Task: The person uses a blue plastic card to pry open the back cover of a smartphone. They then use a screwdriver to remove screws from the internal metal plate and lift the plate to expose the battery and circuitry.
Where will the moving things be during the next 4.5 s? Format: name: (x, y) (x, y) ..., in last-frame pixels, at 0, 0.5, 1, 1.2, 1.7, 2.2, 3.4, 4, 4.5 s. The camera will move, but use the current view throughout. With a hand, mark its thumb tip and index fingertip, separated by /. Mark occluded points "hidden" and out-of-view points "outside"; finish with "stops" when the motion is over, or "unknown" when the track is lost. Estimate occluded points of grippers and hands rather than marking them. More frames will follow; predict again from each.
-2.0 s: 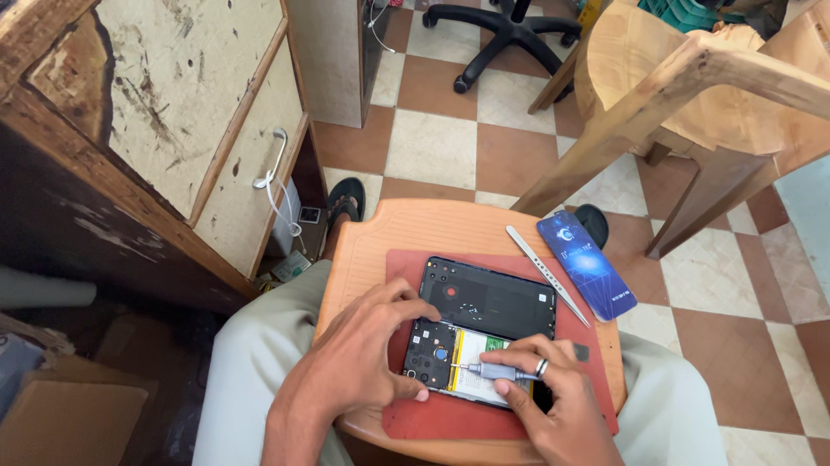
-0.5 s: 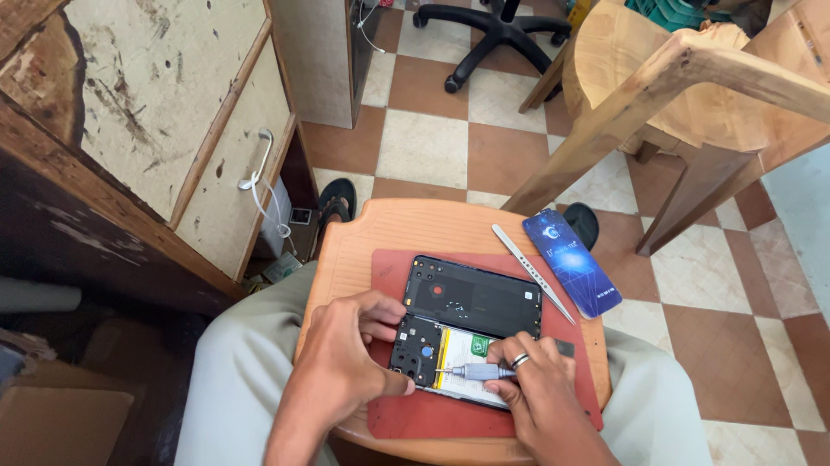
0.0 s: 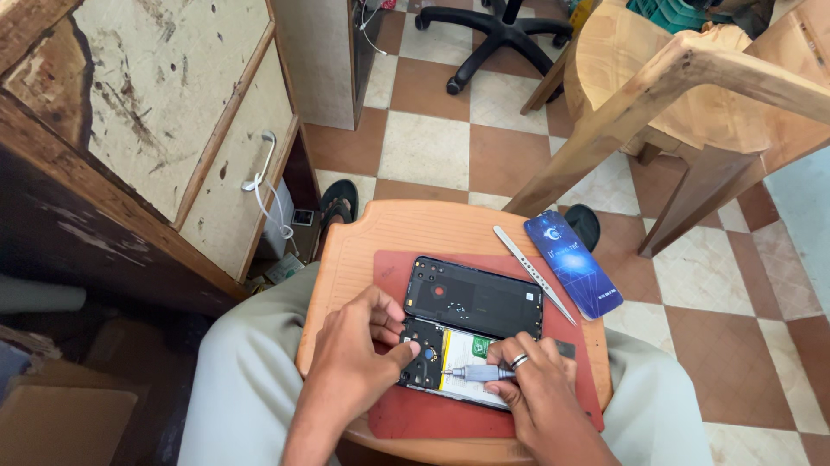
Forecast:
silver precision screwdriver: (482, 373) (483, 373) (496, 330) (491, 334) (478, 329) (476, 315) (507, 292) (492, 304) (495, 300)
right hand: (489, 385)/(490, 361) (492, 384)/(496, 363) (511, 344)/(508, 325) (508, 340)/(504, 329) (495, 333)/(488, 320) (473, 323)/(469, 309) (500, 291)/(528, 267) (473, 317)/(488, 289) (481, 311)/(499, 282)

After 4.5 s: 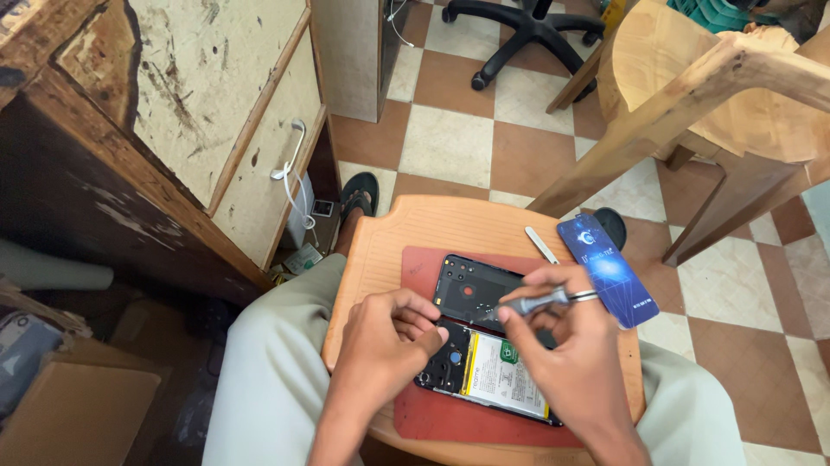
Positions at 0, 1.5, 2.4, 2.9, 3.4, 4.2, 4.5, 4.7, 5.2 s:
silver precision screwdriver: (532, 304) (567, 304) (542, 299) stops
black motherboard cover plate: (449, 357) (454, 281) stops
left hand: (441, 336)/(431, 323) (430, 280)/(428, 263) (423, 284)/(428, 252) (414, 287)/(421, 255) (421, 308)/(405, 259) (428, 322)/(412, 276) stops
right hand: (508, 314)/(529, 285) (564, 323)/(577, 304) (476, 346)/(464, 338) (472, 343)/(469, 338) (478, 342)/(480, 338) (479, 343)/(474, 338) (493, 354)/(477, 339) (494, 350)/(476, 337) (517, 354)/(493, 329)

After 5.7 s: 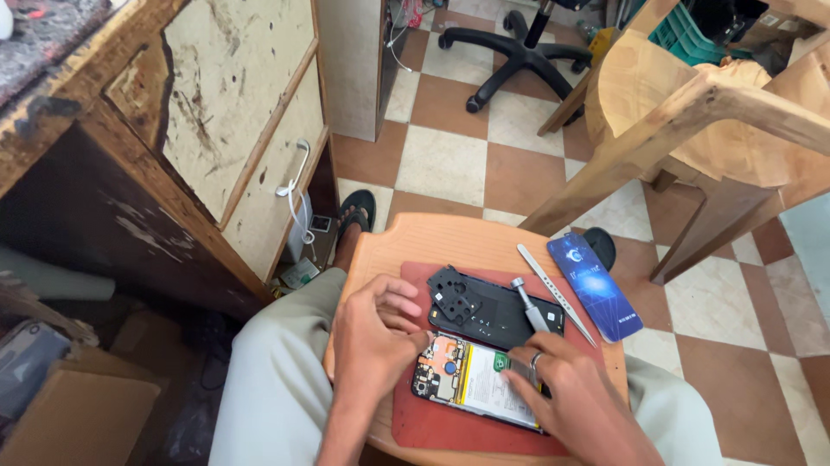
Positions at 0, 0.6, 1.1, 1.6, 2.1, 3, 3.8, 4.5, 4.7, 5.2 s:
opened smartphone body: (484, 379) (484, 379) (484, 379) (484, 379) (483, 380) (483, 379) (476, 408) (474, 342) (481, 345) (484, 343)
white phone battery with yellow edges: (497, 384) (497, 384) (497, 384) (497, 384) (497, 384) (497, 384) (484, 402) (480, 321) (486, 323) (488, 321)
left hand: (428, 337)/(414, 299) (425, 336)/(416, 315) (426, 336)/(418, 320) (424, 336)/(418, 322) (425, 338)/(418, 326) (425, 352)/(418, 327) (480, 399)/(494, 377) (440, 290)/(501, 294) (462, 298)/(519, 302) (460, 293)/(498, 290)
right hand: (509, 378)/(510, 354) (511, 377)/(511, 363) (513, 382)/(510, 363) (512, 373)/(513, 365) (505, 372)/(507, 358) (506, 373)/(509, 361) (502, 378)/(502, 364) (472, 339)/(489, 325) (473, 332)/(480, 329) (481, 322)/(481, 335)

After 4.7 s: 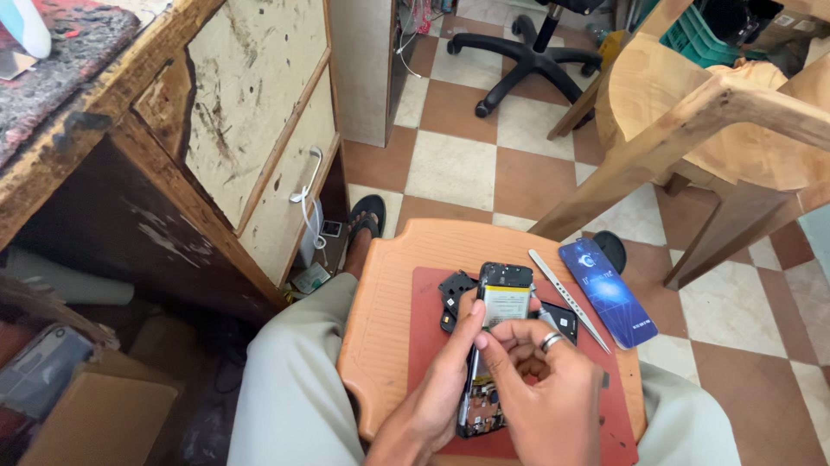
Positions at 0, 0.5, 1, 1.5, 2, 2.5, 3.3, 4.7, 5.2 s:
opened smartphone body: (494, 351) (497, 349) (504, 361) (508, 373) (503, 378) (498, 378) (502, 377) (503, 370) (504, 378)
white phone battery with yellow edges: (499, 329) (501, 327) (510, 339) (515, 350) (510, 352) (506, 353) (510, 355) stops
left hand: (474, 303)/(532, 308) (472, 298)/(510, 296) (492, 312)/(544, 325) (483, 317)/(501, 351) (486, 318)/(508, 374) (476, 318)/(496, 348) (479, 327)/(495, 325) (474, 315)/(500, 337) (483, 325)/(501, 346)
right hand: (485, 337)/(492, 334) (494, 327)/(493, 340) (484, 360)/(497, 369) (494, 372)/(512, 399) (494, 366)/(502, 397) (490, 369)/(496, 400) (491, 377)/(500, 406) (490, 375)/(514, 402) (491, 380)/(514, 402)

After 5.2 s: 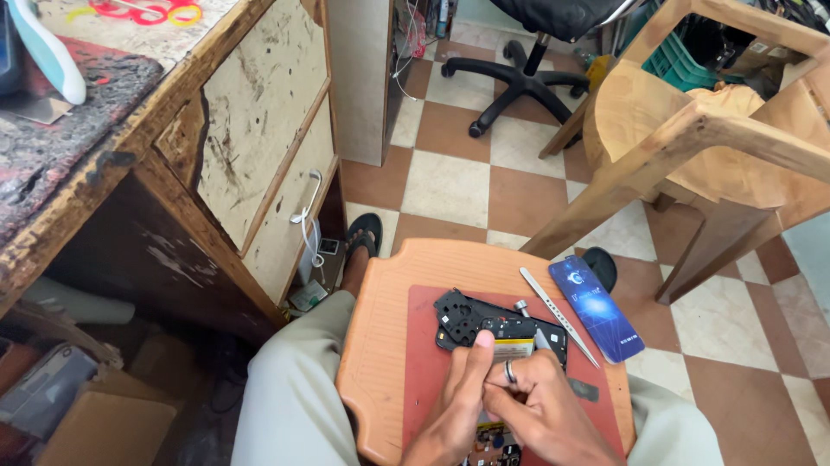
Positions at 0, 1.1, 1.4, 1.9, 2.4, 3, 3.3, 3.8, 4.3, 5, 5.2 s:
opened smartphone body: (499, 393) (500, 394) (521, 409) outside hidden hidden hidden (507, 458) (505, 440) (524, 434) (476, 418)
white phone battery with yellow edges: (507, 365) (499, 361) (536, 379) outside hidden hidden hidden outside outside outside outside
left hand: (477, 342)/(495, 362) (486, 339)/(506, 370) (499, 345)/(528, 348) outside outside outside outside (490, 419)/(488, 415) (483, 395)/(500, 390) (486, 395)/(515, 397) (440, 363)/(511, 367)
right hand: (486, 396)/(508, 418) (493, 400)/(510, 421) (508, 414)/(510, 432) outside outside outside outside (498, 459)/outside (495, 448)/outside (505, 455)/outside (564, 452)/outside

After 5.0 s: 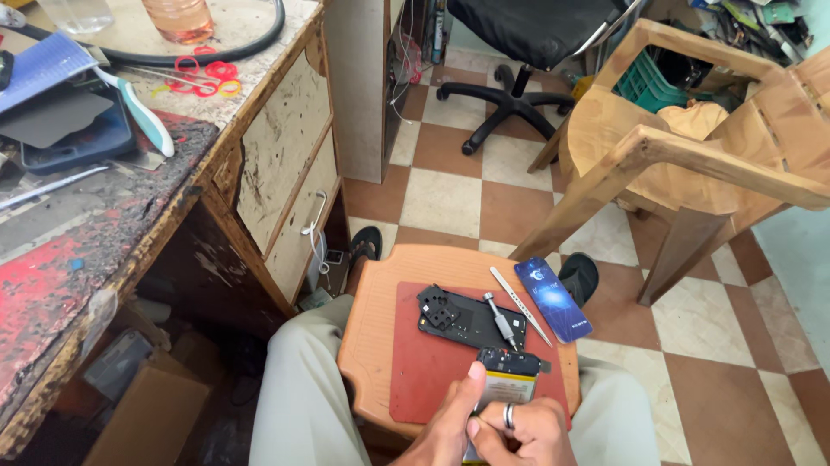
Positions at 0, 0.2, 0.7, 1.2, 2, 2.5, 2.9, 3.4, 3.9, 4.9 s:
opened smartphone body: (499, 412) (455, 394) (458, 390) (457, 393) (426, 362) (420, 343) (489, 360) (503, 401) (499, 401) (463, 379)
white phone battery with yellow edges: (502, 401) (475, 409) (503, 382) (504, 377) (521, 400) (532, 391) stops
left hand: (466, 378)/(494, 382) (425, 349)/(485, 351) (459, 348)/(489, 353) (463, 348)/(478, 362) (407, 318)/(453, 319) (381, 311)/(431, 288) (357, 309)/(480, 306) (458, 353)/(511, 353) (469, 358)/(511, 355) (421, 337)/(472, 336)
right hand: (479, 424)/(491, 443) (521, 414)/(539, 439) (541, 380)/(557, 411) (528, 360)/(523, 372) (523, 434)/(529, 425) (493, 404)/(492, 386) (564, 339)/(547, 321) (530, 330)/(524, 310) (500, 378)/(506, 363) (489, 404)/(493, 360)

